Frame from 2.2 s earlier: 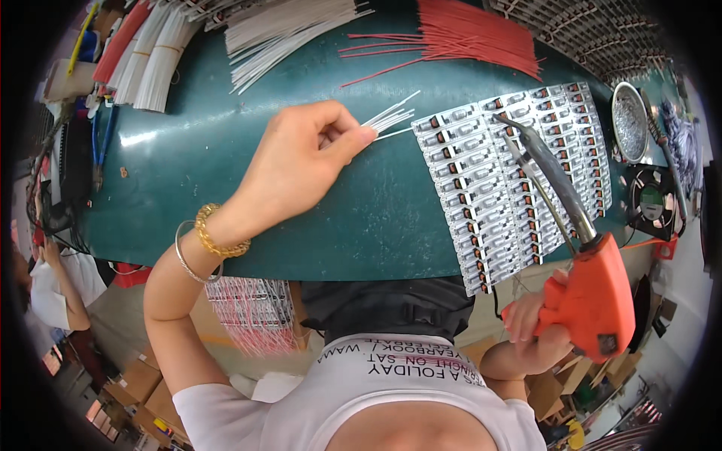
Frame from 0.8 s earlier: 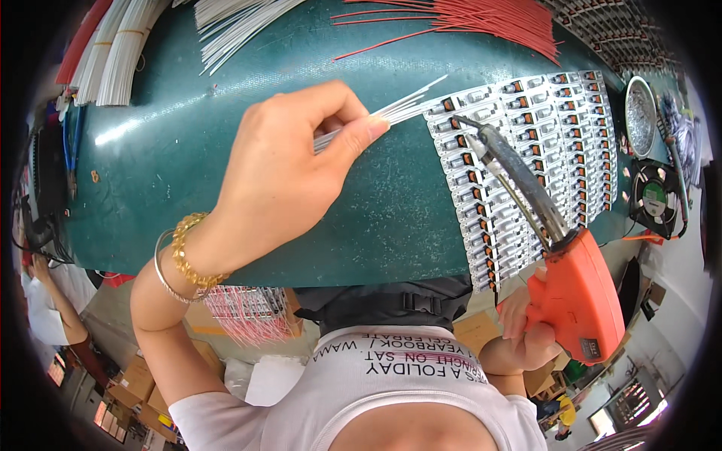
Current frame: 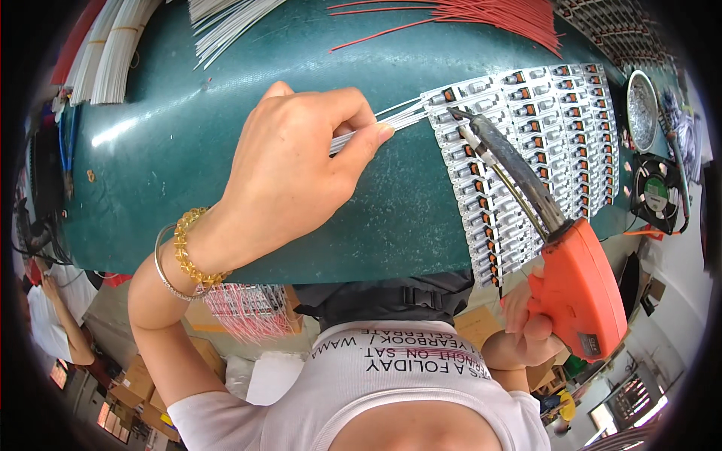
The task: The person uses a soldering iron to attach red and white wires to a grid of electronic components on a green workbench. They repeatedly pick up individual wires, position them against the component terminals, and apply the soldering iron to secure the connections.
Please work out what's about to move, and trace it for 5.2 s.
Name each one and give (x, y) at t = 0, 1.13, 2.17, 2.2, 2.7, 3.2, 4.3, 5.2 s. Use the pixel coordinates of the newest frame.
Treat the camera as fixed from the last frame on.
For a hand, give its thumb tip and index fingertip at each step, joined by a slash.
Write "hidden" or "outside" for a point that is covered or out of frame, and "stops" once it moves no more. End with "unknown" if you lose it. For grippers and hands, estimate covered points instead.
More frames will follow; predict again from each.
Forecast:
orange soldering gun: (573, 250) (566, 267) (567, 276) (566, 277) (546, 274) (554, 280) (571, 299) (580, 299)
bunch of white wires: (361, 131) (363, 150) (363, 150) (366, 151) (377, 162) (378, 162) (362, 167) (285, 261)
left hand: (378, 137)/(357, 140) (383, 152)/(362, 155) (387, 154)/(367, 156) (390, 156)/(369, 159) (401, 162)/(382, 162) (403, 163)/(383, 161) (370, 164)/(368, 159) (292, 267)/(311, 260)
right hand: (541, 329)/(541, 261) (536, 341)/(538, 267) (533, 344)/(539, 269) (534, 345)/(538, 271) (500, 319)/(505, 300) (525, 346)/(536, 274) (529, 353)/(537, 282) (539, 347)/(545, 281)

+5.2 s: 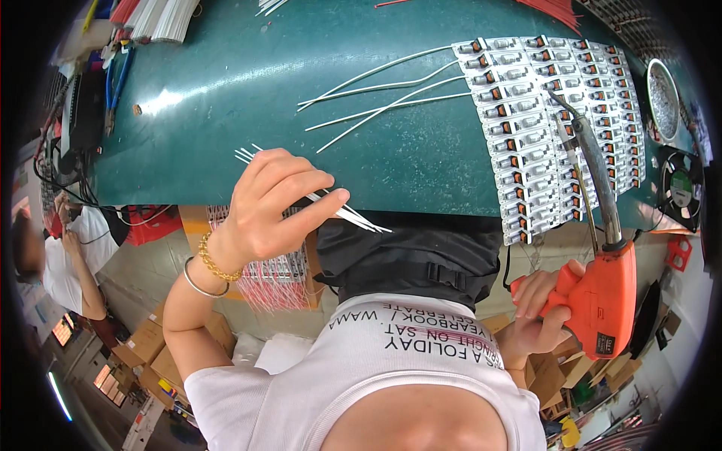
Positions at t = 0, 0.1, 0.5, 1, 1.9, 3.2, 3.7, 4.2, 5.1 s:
orange soldering gun: (609, 266) (609, 268) (608, 267) (586, 268) (587, 272) (566, 267) (642, 287) (678, 258) (565, 306)
bunch of white wires: (314, 193) (314, 196) (309, 202) (394, 127) (400, 129) (421, 144) (420, 143) (412, 152) (410, 174)
left hand: (320, 204)/(339, 192) (323, 203)/(340, 192) (319, 191)/(326, 188) (427, 116)/(414, 118) (429, 120)/(417, 120) (449, 135)/(442, 129) (442, 137)/(432, 133) (437, 150)/(438, 145) (434, 165)/(433, 164)
right hand: (567, 317)/(573, 248) (564, 318)/(573, 248) (564, 320)/(573, 249) (554, 332)/(556, 255) (548, 333)/(551, 258) (513, 306)/(524, 284) (597, 331)/(612, 267) (649, 297)/(649, 247) (504, 326)/(504, 313)

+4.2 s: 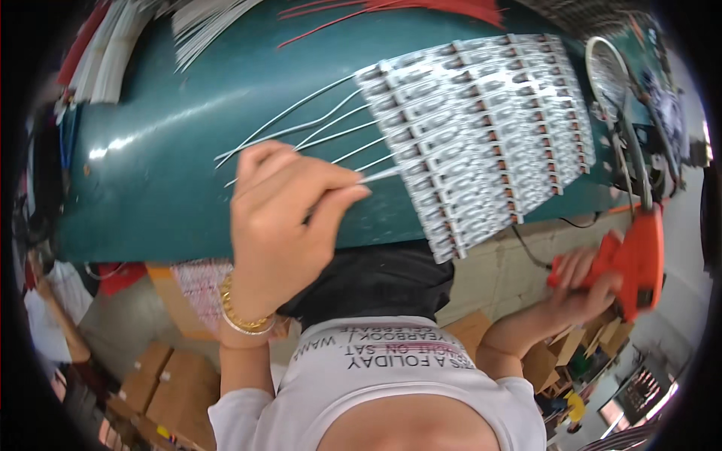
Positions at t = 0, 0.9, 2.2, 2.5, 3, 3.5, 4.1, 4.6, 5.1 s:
orange soldering gun: (641, 231) (525, 300) (522, 306) (531, 319) (518, 320) (524, 325) (516, 327) (540, 293) (538, 278)
bunch of white wires: (324, 193) (329, 212) (348, 213) (352, 224) (354, 228) (356, 232) (359, 233) (335, 161) (335, 161)
left hand: (348, 185)/(346, 182) (352, 197)/(348, 198) (370, 198)/(369, 200) (371, 209)/(370, 209) unknown
right hand: (613, 277)/(606, 227) (466, 329)/(463, 317) (469, 341)/(467, 325) (471, 339)/(472, 328) (475, 353)/(487, 333) (468, 352)/(480, 330) (477, 343)/(485, 320) (509, 343)/(511, 280) (509, 319)/(511, 268)

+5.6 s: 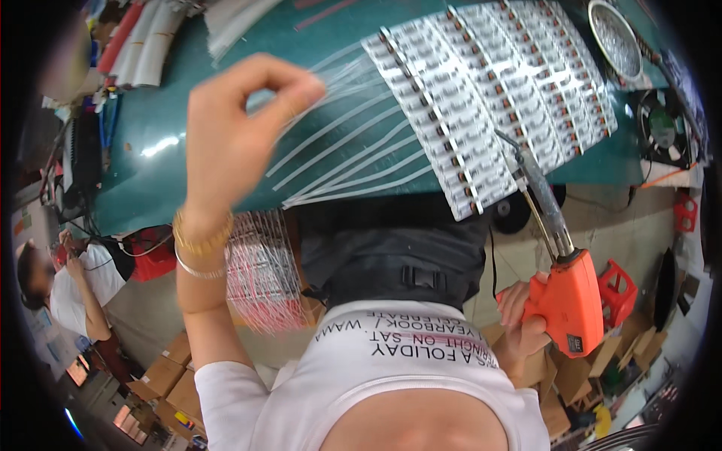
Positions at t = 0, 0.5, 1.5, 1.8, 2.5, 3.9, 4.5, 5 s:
orange soldering gun: (570, 274) (548, 311) (550, 316) (548, 315) (538, 321) (550, 334) (577, 268) (589, 242)
small bunch of white wires: (307, 104) (382, 211) (382, 211) (382, 208) (393, 216) (393, 227) (378, 229) (378, 229)
left hand: (313, 87)/(304, 89) (396, 195)/(391, 201) (396, 195)/(391, 199) (396, 194)/(388, 201) (407, 210)/(407, 210) (412, 221)/(412, 218) (275, 31)/(267, 29) outside
right hand: (533, 329)/(537, 265) (493, 341)/(493, 331) (495, 344)/(495, 340) (490, 346)/(497, 335) (487, 349)/(489, 345) (488, 371)/(506, 335) (548, 328)/(546, 264) (563, 289)/(562, 234)

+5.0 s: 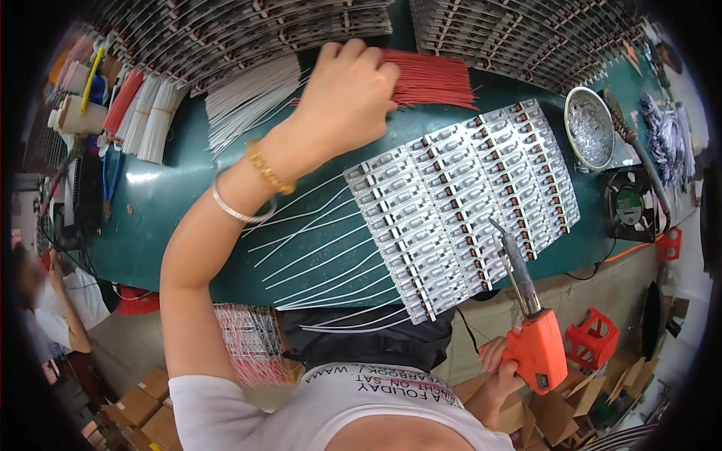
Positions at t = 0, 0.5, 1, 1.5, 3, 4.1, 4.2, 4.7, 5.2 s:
orange soldering gun: (537, 328) (534, 316) (537, 320) (531, 318) (485, 275) (492, 290) (488, 292) (495, 297) (494, 305)
bunch of red wires: (406, 90) (385, 94) (350, 111) (331, 114) (295, 200) (299, 207) (304, 211) stops
left hand: (380, 104)/(384, 78) (323, 106)/(343, 85) (296, 128)/(314, 106) (306, 120)/(327, 98) (320, 192)/(312, 193) (324, 200)/(316, 197) (329, 207)/(320, 203) (330, 208)/(320, 206) (331, 212)/(324, 209)
right hand: (509, 368)/(514, 321) (504, 359)/(510, 312) (507, 361)/(513, 314) (504, 359)/(507, 314) (432, 343)/(469, 297) (447, 361)/(466, 308) (438, 361)/(464, 312) (454, 361)/(467, 311) (461, 372)/(470, 307)

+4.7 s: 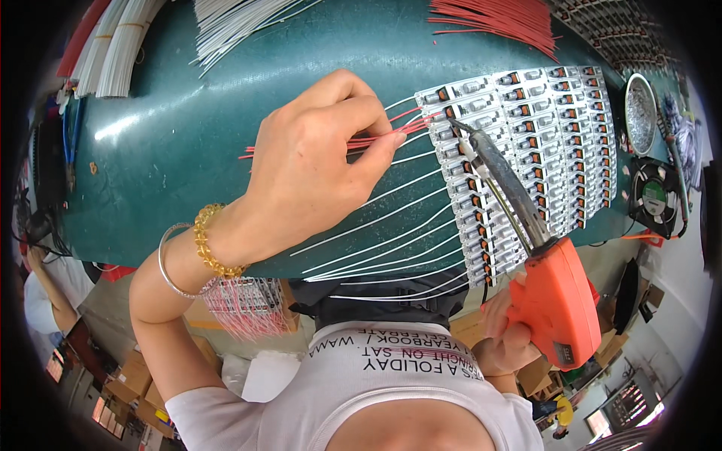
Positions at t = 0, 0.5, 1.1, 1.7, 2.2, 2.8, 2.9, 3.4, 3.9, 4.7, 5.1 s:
orange soldering gun: (551, 264) (554, 274) (546, 277) (544, 275) (533, 267) (547, 287) (541, 291) (532, 289) (545, 298) (531, 296) (527, 304)
bunch of red wires: (353, 143) (351, 150) (360, 158) (358, 155) (356, 154) (356, 160) (374, 174) (383, 172) (384, 176) (379, 204) (384, 203)
left hand: (388, 140)/(375, 137) (392, 146)/(383, 142) (388, 155)/(383, 150) (392, 155)/(383, 151) (390, 154)/(383, 147) (392, 161)/(386, 152) (403, 171)/(398, 162) (408, 169)/(399, 162) (410, 168)/(406, 159) (406, 188)/(397, 193) (407, 185)/(397, 191)
right hand: (513, 332)/(513, 272) (526, 346)/(521, 270) (491, 343)/(515, 279) (475, 317)/(487, 300) (490, 318)/(492, 302) (486, 337)/(507, 289) (480, 330)/(498, 297) (483, 330)/(498, 309) (497, 349)/(515, 287) (481, 328)/(481, 315) (476, 339)/(481, 320)

